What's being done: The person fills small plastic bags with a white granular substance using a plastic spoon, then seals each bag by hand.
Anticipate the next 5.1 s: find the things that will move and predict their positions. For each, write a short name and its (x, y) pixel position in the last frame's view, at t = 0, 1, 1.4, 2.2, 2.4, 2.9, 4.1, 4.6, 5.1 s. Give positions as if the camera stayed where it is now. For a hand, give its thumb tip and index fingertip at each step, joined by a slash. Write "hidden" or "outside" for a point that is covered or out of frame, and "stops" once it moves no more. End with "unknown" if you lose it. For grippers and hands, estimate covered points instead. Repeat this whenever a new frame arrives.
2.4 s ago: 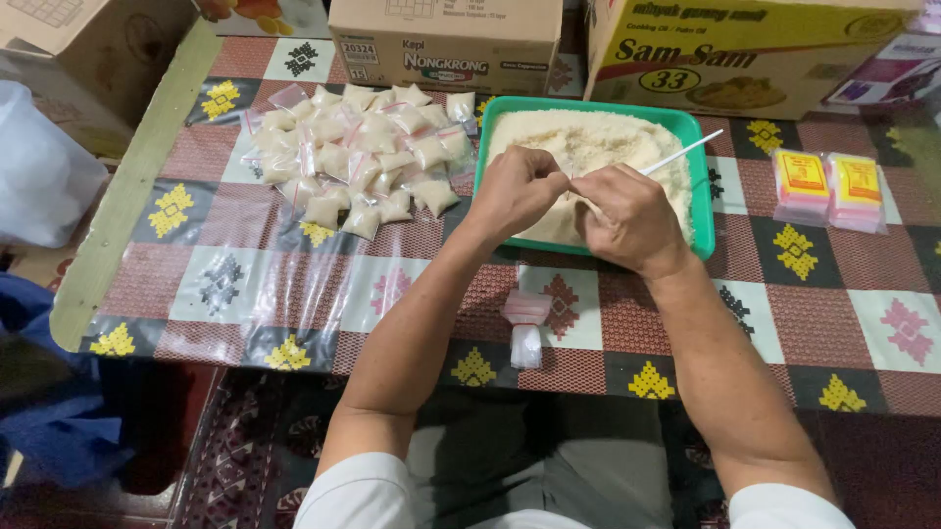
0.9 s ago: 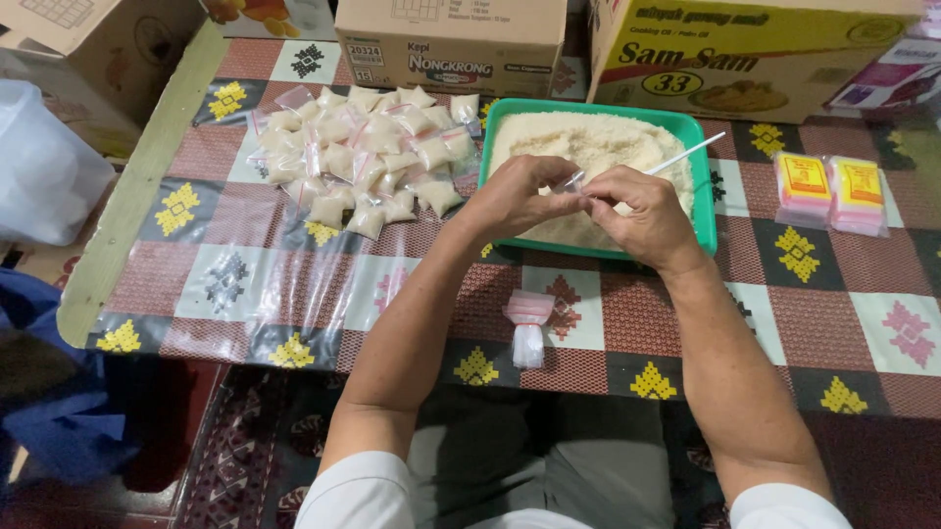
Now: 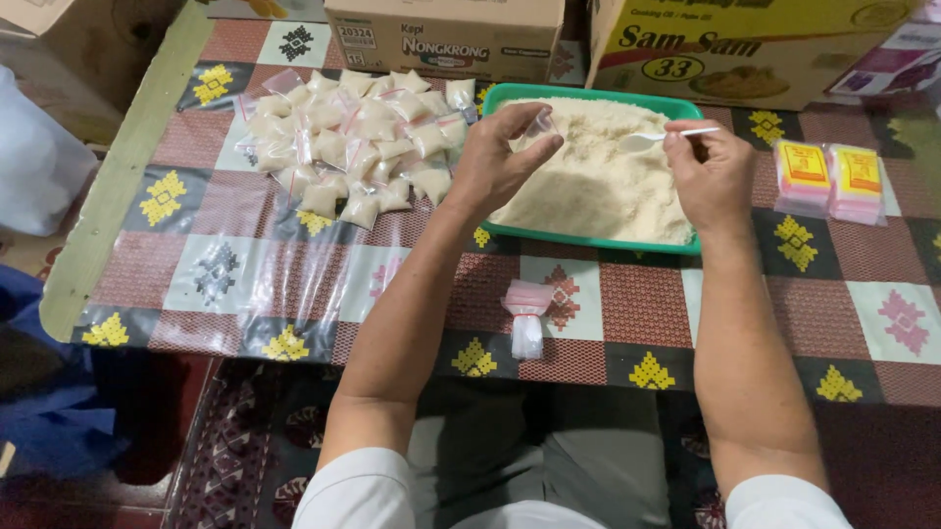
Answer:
white plastic spoon: (669, 135) (614, 149) (621, 161) (650, 163) (675, 149) (616, 137) (567, 118) (537, 149) (531, 168)
small clear zip bag: (537, 123) (524, 115) (517, 115) (548, 141) (533, 124) (513, 104) (500, 98) stops
left hand: (556, 143)/(546, 109) (542, 124)/(537, 107) (535, 122)/(533, 109) (565, 156)/(559, 124) (552, 139)/(548, 113) (529, 114)/(529, 101) (515, 105)/(515, 99) (513, 107)/(509, 93) (511, 105)/(508, 92)
right hand: (672, 135)/(666, 126) (618, 149)/(607, 148) (626, 163)/(617, 160) (660, 150)/(655, 163) (692, 133)/(682, 142) (625, 131)/(615, 133) (574, 110)/(564, 113) (544, 148)/(533, 153) (540, 166)/(528, 173)

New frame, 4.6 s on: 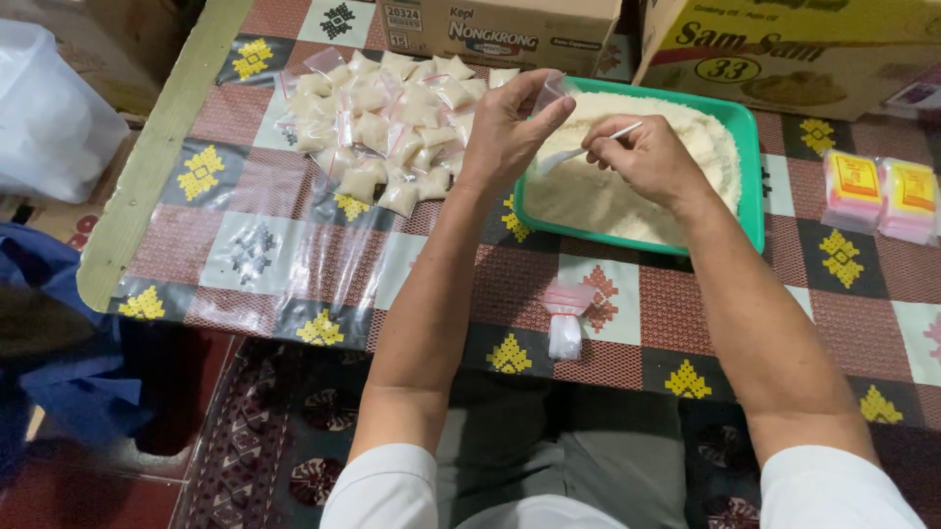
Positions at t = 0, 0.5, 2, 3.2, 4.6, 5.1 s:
white plastic spoon: (587, 147) (580, 166) (639, 76) (588, 100) (615, 163) (611, 101)
right hand: (593, 146)/(581, 151) (587, 164)/(574, 171) (647, 68)/(635, 72) (588, 100)/(577, 107) (621, 163)/(610, 166) (622, 101)/(610, 107)

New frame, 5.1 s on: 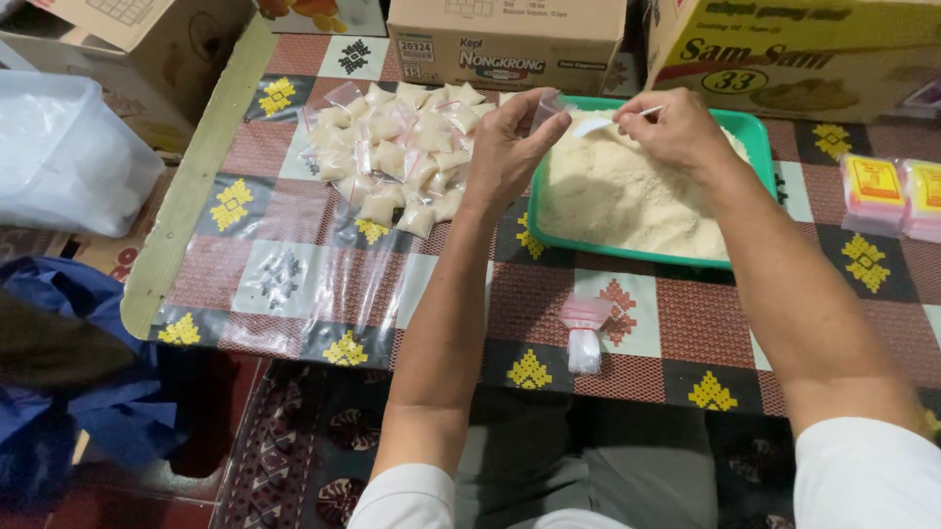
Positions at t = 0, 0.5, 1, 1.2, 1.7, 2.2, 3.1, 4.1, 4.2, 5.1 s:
white plastic spoon: (615, 119) (633, 160) (666, 176) (635, 205) (728, 159) (762, 159) (745, 170) (703, 149) (690, 145) (763, 174)
small clear zip bag: (550, 109) (561, 116) (564, 120) (565, 122) (578, 136) (604, 158) (633, 182) (639, 181) (637, 176) (631, 171)
left hand: (564, 117)/(558, 98) (578, 124)/(575, 110) (579, 129)/(575, 107) (582, 130)/(576, 107) (595, 145)/(590, 122) (621, 167)/(616, 150) (645, 195)/(645, 161) (657, 191)/(647, 153) (652, 189)/(644, 147) (647, 181)/(636, 151)
right hand: (625, 118)/(614, 124) (639, 163)/(626, 163) (664, 181)/(662, 179) (640, 209)/(632, 207) (740, 147)/(733, 154) (774, 149)/(770, 155) (748, 162)/(744, 162) (692, 145)/(692, 141) (678, 136)/(676, 132) (766, 167)/(759, 169)

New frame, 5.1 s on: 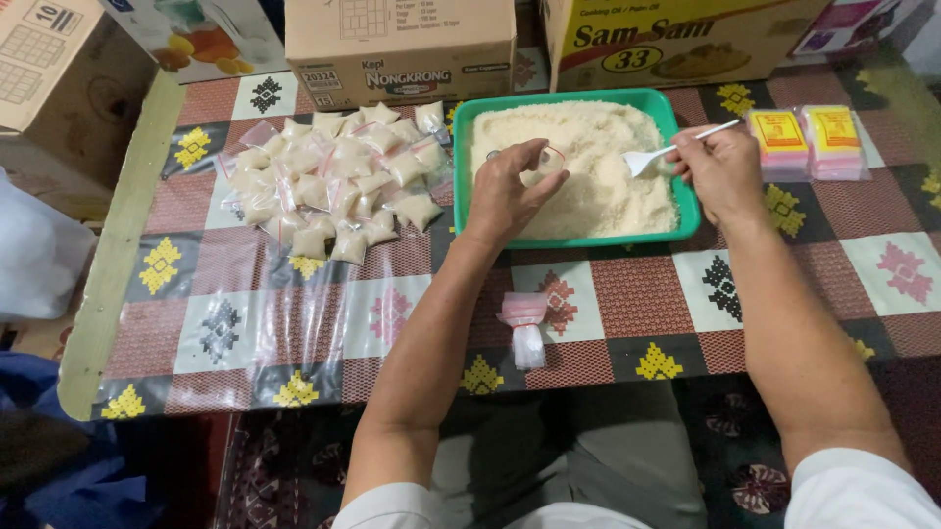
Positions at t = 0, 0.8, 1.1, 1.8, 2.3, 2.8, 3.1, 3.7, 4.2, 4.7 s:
white plastic spoon: (673, 147) (652, 128) (590, 138) (652, 128) (657, 126) (587, 153) (690, 118) (672, 147) (684, 140) (684, 140)
small clear zip bag: (545, 166) (554, 173) (555, 172) (548, 170) (550, 174) (555, 168) (535, 150) (541, 154) (554, 164) (555, 159)
left hand: (562, 174)/(547, 146) (572, 180)/(556, 148) (570, 179)/(555, 151) (565, 179)/(547, 147) (569, 180)/(551, 147) (571, 181)/(550, 149) (550, 153)/(536, 131) (558, 160)/(544, 136) (574, 177)/(557, 145) (569, 172)/(551, 140)
right hand: (674, 139)/(669, 142) (660, 115)/(655, 124) (588, 132)/(588, 139) (666, 116)/(661, 121) (673, 112)/(669, 116) (589, 146)/(591, 147) (705, 100)/(701, 106) (703, 117)/(699, 119) (571, 168)/(557, 167) (579, 153)/(573, 138)

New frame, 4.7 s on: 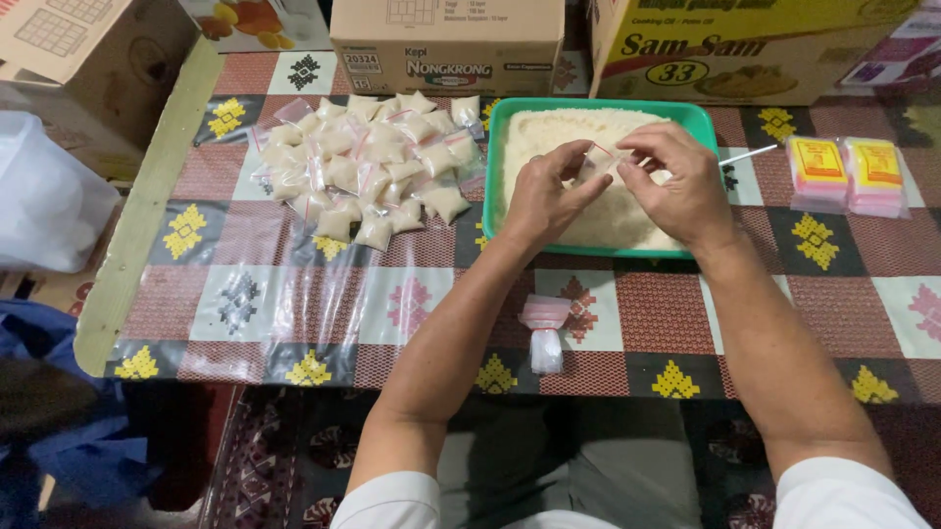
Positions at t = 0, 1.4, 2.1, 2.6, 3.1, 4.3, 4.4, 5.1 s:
small clear zip bag: (595, 165) (617, 173) (611, 169) (620, 172) (628, 158) (610, 188) stops
left hand: (608, 179)/(591, 146) (601, 168)/(606, 163) (596, 167)/(600, 161) (603, 169)/(609, 162) (594, 166)/(583, 177) (611, 170)/(612, 172) (612, 172)/(612, 172) (614, 166)/(606, 153)
right hand: (622, 161)/(618, 145) (636, 146)/(631, 133) (618, 174)/(618, 159) (641, 148)/(641, 146) (655, 139)/(656, 139) (618, 171)/(618, 168) (619, 166)/(620, 165) (627, 159)/(629, 161)

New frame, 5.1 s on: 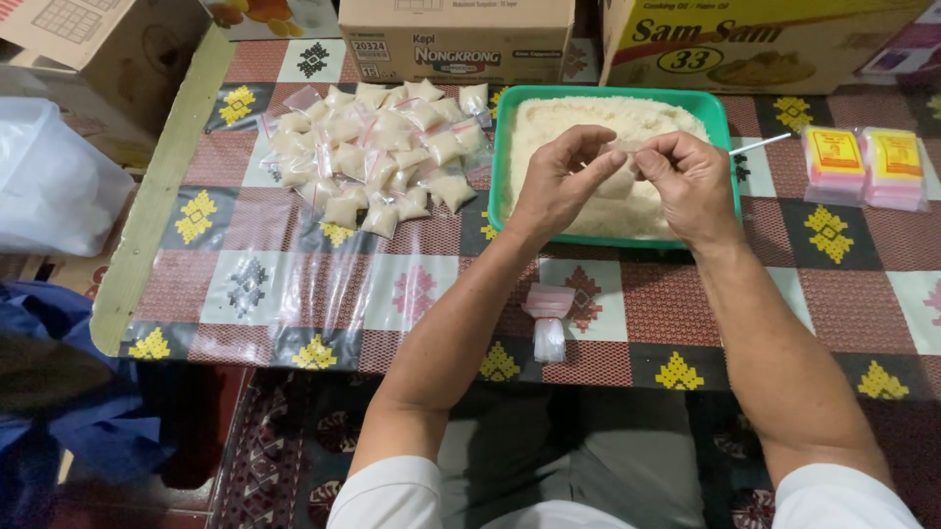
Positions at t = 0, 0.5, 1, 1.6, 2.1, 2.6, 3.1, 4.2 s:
small clear zip bag: (617, 170) (532, 123) (604, 172) (616, 182) (616, 179) (624, 155) (634, 150) hidden
left hand: (622, 155)/(615, 141) (525, 114)/(533, 124) (598, 150)/(604, 156) (618, 165)/(618, 168) (610, 165)/(614, 166) (610, 146)/(606, 132) (622, 168)/(616, 144) (525, 122)/(498, 152)
right hand: (636, 148)/(639, 150) (670, 134)/(657, 130) (622, 152)/(622, 139) (627, 165)/(625, 161) (634, 159)/(630, 159) (623, 159)/(627, 161) (642, 151)/(643, 147) (543, 314)/(542, 301)

